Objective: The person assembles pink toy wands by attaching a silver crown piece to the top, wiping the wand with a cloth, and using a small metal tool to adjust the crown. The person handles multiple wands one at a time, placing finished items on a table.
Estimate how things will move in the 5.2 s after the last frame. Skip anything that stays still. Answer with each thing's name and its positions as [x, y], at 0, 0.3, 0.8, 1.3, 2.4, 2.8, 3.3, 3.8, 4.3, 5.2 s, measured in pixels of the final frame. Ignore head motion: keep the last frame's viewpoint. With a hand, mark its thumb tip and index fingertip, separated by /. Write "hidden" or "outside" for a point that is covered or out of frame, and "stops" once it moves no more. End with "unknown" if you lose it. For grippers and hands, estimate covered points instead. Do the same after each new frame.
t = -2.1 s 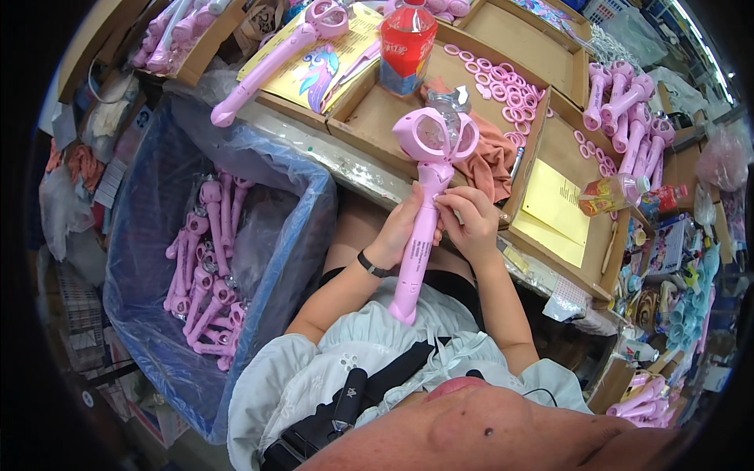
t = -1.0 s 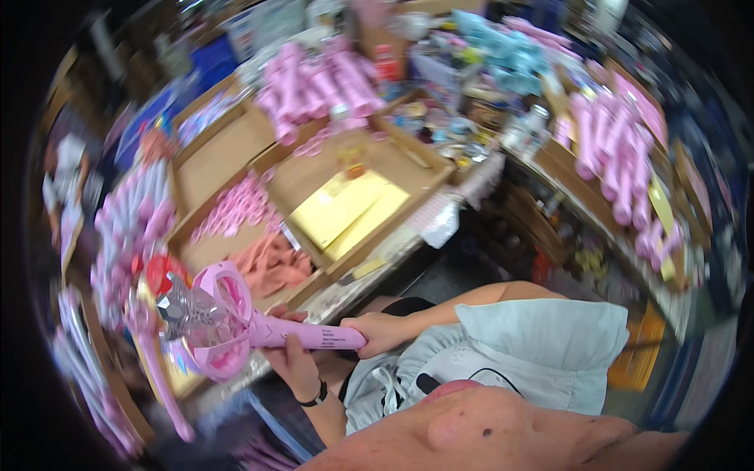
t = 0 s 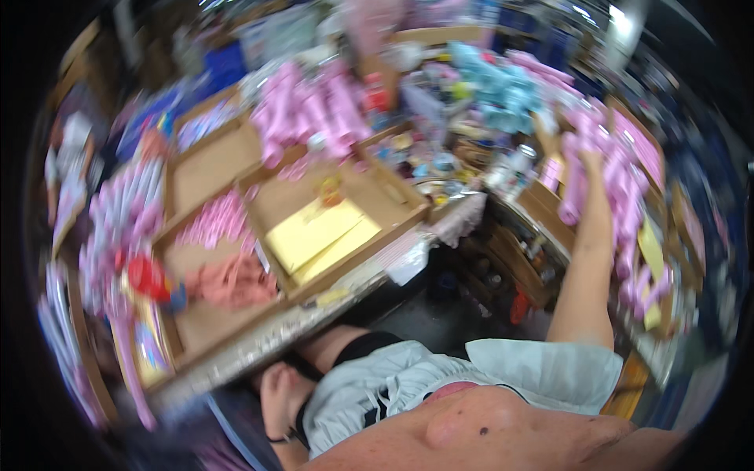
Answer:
pink toy wand with silver crown: hidden hidden outside outside outside outside outside [243, 293] [243, 295] [243, 381]
salmon cloth: [233, 283] [233, 283] [233, 283] [233, 283] [226, 240] [243, 268] [211, 296] [232, 296] [232, 310] [270, 367]
left hand: [286, 373]/[285, 365] [286, 389]/[283, 381] outside outside outside outside outside [289, 363]/[253, 348] [298, 375]/[266, 353] [252, 384]/[232, 370]
right hand: [578, 151]/[588, 147] [528, 96]/[532, 83] [483, 88]/[485, 75] [417, 113]/[413, 105] [235, 239]/[233, 237] [247, 202]/[240, 212] [211, 261]/[204, 264] [228, 266]/[227, 264] [225, 260]/[221, 266] [278, 379]/[256, 363]

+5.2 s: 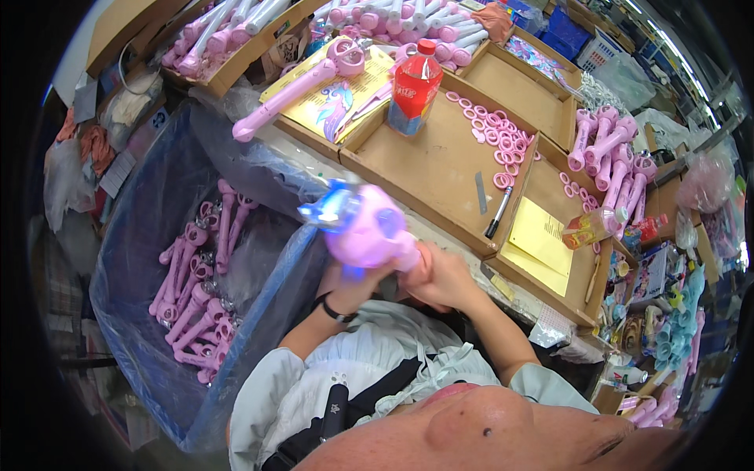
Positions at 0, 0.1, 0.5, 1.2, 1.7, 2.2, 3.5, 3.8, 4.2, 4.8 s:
pink toy wand with silver crown: [383, 241] [380, 240] [329, 210] [354, 207] [349, 206] [393, 229] [383, 253] [391, 262] [375, 255] [364, 229]
salmon cloth: [417, 266] [405, 263] [426, 306] [414, 314] [439, 290] [452, 175] [433, 228] [465, 212] [420, 261] [472, 147]
left hand: [398, 261]/[389, 226] [408, 263]/[387, 226] [266, 194]/[309, 160] [373, 218]/[372, 194] [374, 226]/[366, 195] [391, 262]/[377, 222] [401, 271]/[393, 239] [405, 284]/[405, 255] [352, 258]/[385, 268] [372, 237]/[376, 212]
right hand: [406, 278]/[409, 247] [385, 266]/[396, 228] [431, 314]/[407, 271] [400, 315]/[397, 289] [466, 261]/[446, 265] [426, 175]/[438, 148] [431, 216]/[445, 188] [469, 198]/[456, 181] [430, 227]/[411, 216] [459, 179]/[491, 156]

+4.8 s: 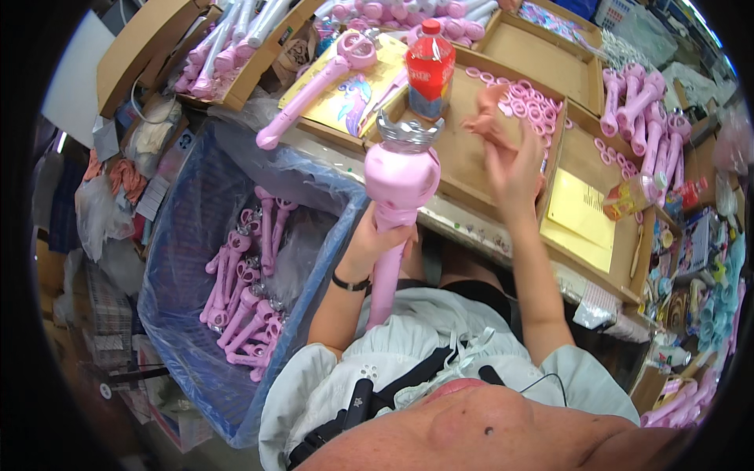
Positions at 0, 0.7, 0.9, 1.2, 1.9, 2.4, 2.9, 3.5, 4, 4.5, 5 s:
pink toy wand with silver crown: [395, 220] [432, 211] [428, 210] [427, 211] [417, 210] [419, 214] [419, 218] [436, 202] [426, 207] [370, 205] [345, 207]
salmon cloth: [495, 124] [487, 156] [487, 156] [487, 156] [487, 156] [487, 156] [487, 156] [487, 156] [487, 156] [484, 154] [411, 274]
left hand: [403, 227]/[406, 202] [442, 220]/[429, 186] [441, 218]/[426, 187] [437, 216]/[422, 187] [359, 190]/[406, 155] [428, 223]/[421, 189] [383, 175]/[360, 147] [385, 178]/[362, 151] [387, 184]/[345, 153] [318, 182]/[351, 166] [295, 192]/[328, 168]
right hand: [488, 158]/[517, 130] [426, 287]/[420, 265] [424, 283]/[422, 259] [422, 282]/[435, 250] [421, 285]/[431, 251] [421, 285]/[431, 252] [445, 293]/[431, 274] [444, 270]/[453, 241] [435, 278]/[443, 244] [510, 170]/[517, 170] [426, 271]/[418, 233]

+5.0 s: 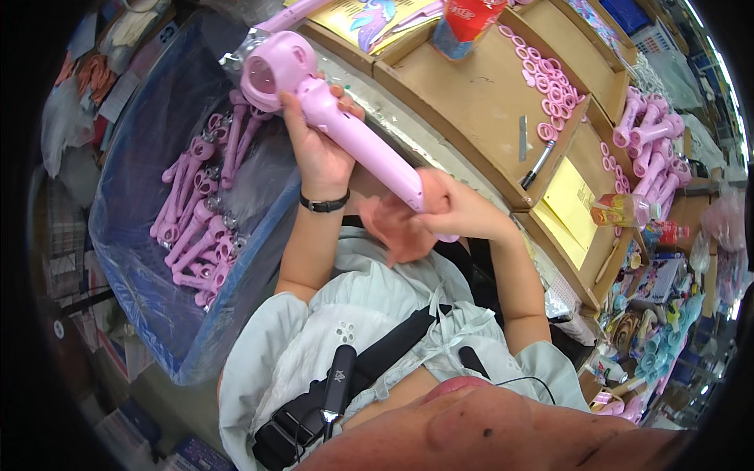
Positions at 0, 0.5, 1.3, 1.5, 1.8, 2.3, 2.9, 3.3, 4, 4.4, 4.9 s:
pink toy wand with silver crown: [339, 127] [346, 118] [309, 144] [301, 149] [315, 134] [389, 133] [489, 161] [484, 169] [486, 171] [486, 171] [475, 163]
salmon cloth: [401, 221] [407, 228] [494, 111] [482, 114] stops
small thin metal tool: hidden hidden hidden hidden hidden hidden hidden [480, 263] [471, 252] [476, 244] [521, 226]
left hand: [284, 98]/[330, 78] [288, 97]/[348, 80] [243, 131]/[291, 84] [236, 140]/[274, 87] [267, 111]/[317, 79] [388, 126]/[406, 99] [479, 198]/[479, 195] [474, 183]/[480, 190] [480, 185]/[483, 192] [478, 185]/[483, 192] [462, 189]/[477, 191]
right hand: [414, 220]/[411, 175] [418, 214]/[416, 183] [502, 143]/[556, 117] [422, 232]/[407, 191] [402, 237]/[405, 190] [412, 256]/[403, 209] [510, 249]/[523, 242] [482, 265]/[493, 260] [466, 260]/[481, 255] [471, 256]/[487, 251] [521, 233]/[530, 232]

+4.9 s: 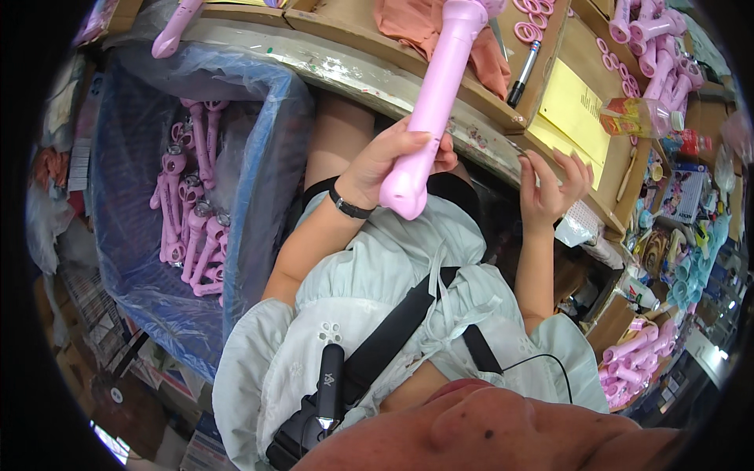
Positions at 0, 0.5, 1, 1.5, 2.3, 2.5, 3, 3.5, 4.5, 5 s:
pink toy wand with silver crown: [438, 88] [420, 83] [437, 65] [438, 62] [438, 62] [438, 63] [438, 62] [438, 59] [333, 134] [353, 145]
bottle of yellow drink with white cap: [637, 118] [637, 118] [637, 118] [620, 80] [610, 62] stops
left hand: [427, 127]/[451, 121] [385, 130]/[447, 109] [411, 125]/[438, 107] [409, 123]/[439, 106] [405, 125]/[435, 109] [405, 124]/[436, 110] [406, 128]/[436, 111] [413, 132]/[429, 97] [312, 189]/[300, 89] [354, 188]/[324, 112]
right hand: [520, 159]/[531, 158] [522, 161]/[529, 158] [527, 191]/[536, 176] [604, 78]/[620, 74] [579, 101]/[589, 94] [586, 101]/[595, 94] [592, 103]/[595, 94] [636, 121]/[611, 123] [593, 134]/[598, 121] [513, 134]/[515, 140]

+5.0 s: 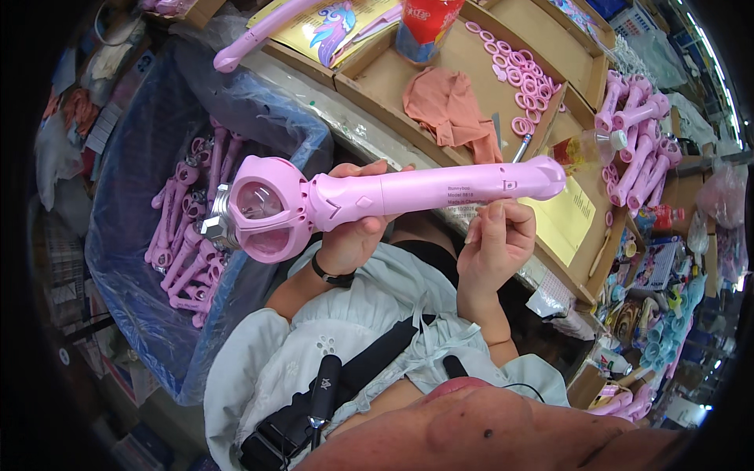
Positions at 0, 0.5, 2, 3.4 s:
pink toy wand with silver crown: [377, 195] [382, 196] [383, 193] [372, 101]
left hand: [372, 228]/[360, 166] [380, 226]/[363, 170] [380, 222]/[362, 168] [350, 120]/[365, 85]
right hand: [495, 204]/[497, 210] [492, 202]/[491, 202] [485, 198]/[487, 198] [428, 233]/[441, 199]

